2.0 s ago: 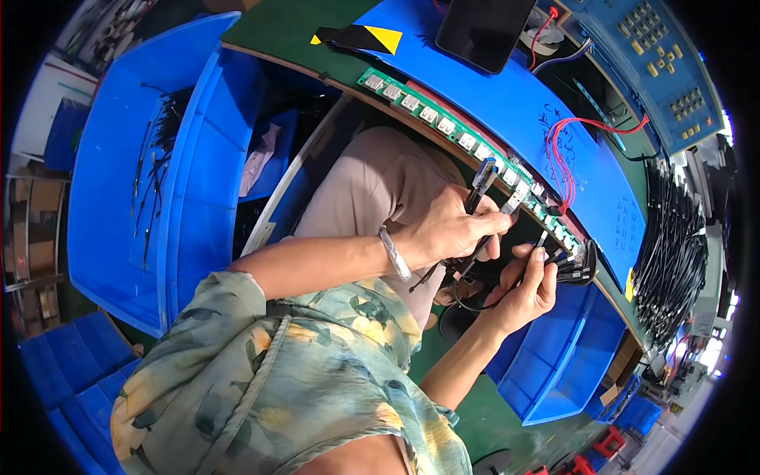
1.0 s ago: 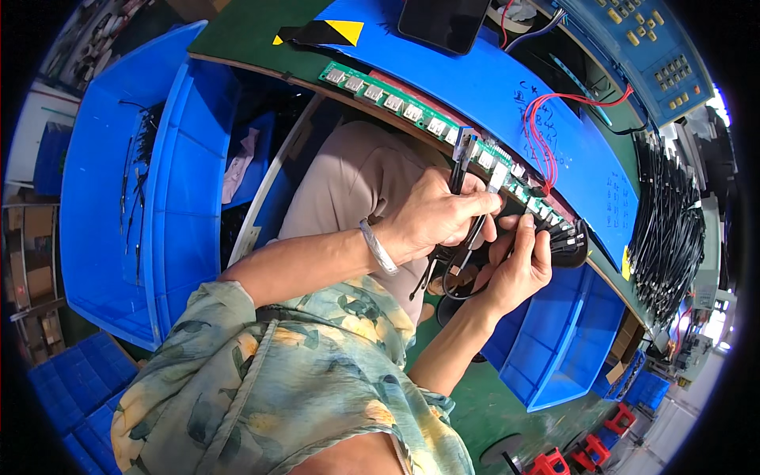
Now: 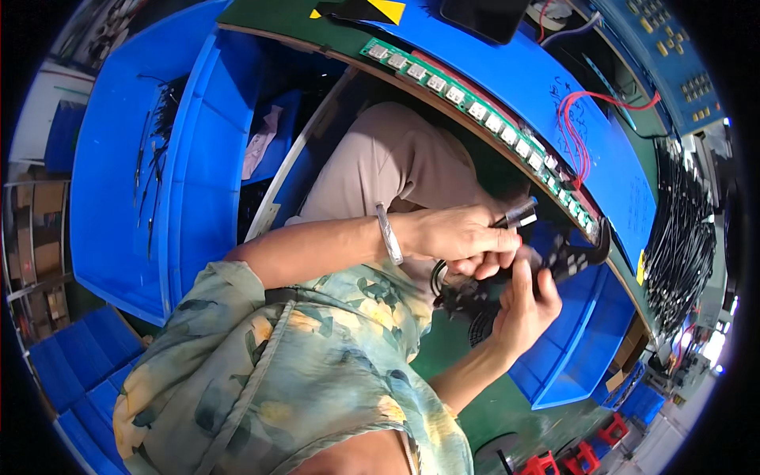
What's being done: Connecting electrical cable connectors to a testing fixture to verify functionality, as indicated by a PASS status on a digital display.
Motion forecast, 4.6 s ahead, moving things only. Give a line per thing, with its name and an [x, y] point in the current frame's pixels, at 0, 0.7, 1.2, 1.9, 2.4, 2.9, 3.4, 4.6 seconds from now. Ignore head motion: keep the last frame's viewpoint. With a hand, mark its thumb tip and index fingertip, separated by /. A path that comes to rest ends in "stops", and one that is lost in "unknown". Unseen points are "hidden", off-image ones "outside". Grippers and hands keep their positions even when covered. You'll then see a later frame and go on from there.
bundle of black USB cables: [493, 283] [503, 268] [483, 298] [477, 317] [510, 293] [497, 291] [495, 283] [503, 250]
left hand: [518, 234]/[501, 263] [506, 224]/[506, 227] [491, 127]/[519, 141] [507, 205]/[500, 217] [505, 208]/[502, 226] [526, 197]/[519, 216] [530, 187]/[528, 204] [531, 188]/[529, 206]
right hand: [522, 265]/[522, 266] [535, 244]/[537, 241] [507, 284]/[503, 287] [535, 325]/[530, 311] [596, 306]/[586, 298] [555, 256]/[547, 253] [549, 248]/[536, 257] [562, 211]/[551, 219]

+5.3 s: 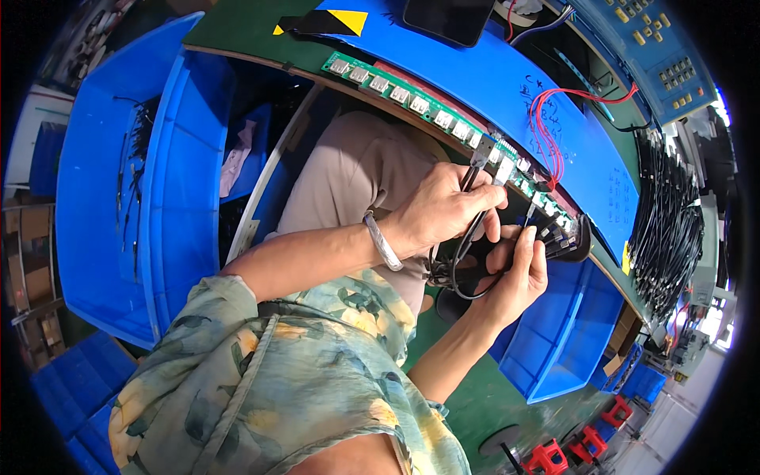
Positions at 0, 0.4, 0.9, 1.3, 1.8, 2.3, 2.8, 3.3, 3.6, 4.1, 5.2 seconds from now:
bundle of black USB cables: [473, 267] [444, 323] [484, 276] [476, 319] [466, 314] [484, 305] [482, 288] [475, 261] [474, 258] [476, 252] [483, 295]
left hand: [500, 190]/[500, 210] [495, 199]/[484, 207] [497, 263]/[482, 266] [486, 200]/[495, 204] [456, 255]/[471, 262] [462, 252]/[462, 270] [495, 200]/[494, 217] [498, 190]/[499, 205] [498, 191]/[500, 205] [498, 190]/[500, 205] [458, 322]/[462, 300]
right hand: [533, 232]/[511, 236] [523, 296]/[511, 304] [513, 246]/[512, 251] [506, 291]/[493, 303] [512, 301]/[496, 315] [572, 311]/[558, 302] [555, 262]/[536, 268] [532, 220]/[513, 236] [533, 216]/[514, 227] [536, 210]/[520, 220] [536, 289]/[518, 293]

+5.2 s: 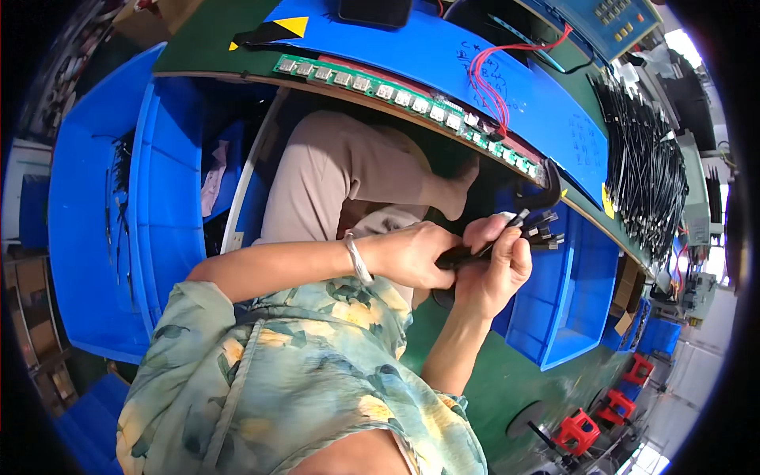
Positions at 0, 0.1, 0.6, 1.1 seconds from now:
bundle of black USB cables: [463, 254] [464, 257] [437, 290] [570, 279]
left hand: [446, 288]/[447, 267] [455, 282]/[450, 276] [423, 298]/[426, 289] [490, 219]/[521, 201]
right hand: [513, 234]/[495, 241] [523, 239]/[512, 238] [435, 324]/[465, 292] [607, 324]/[611, 334]

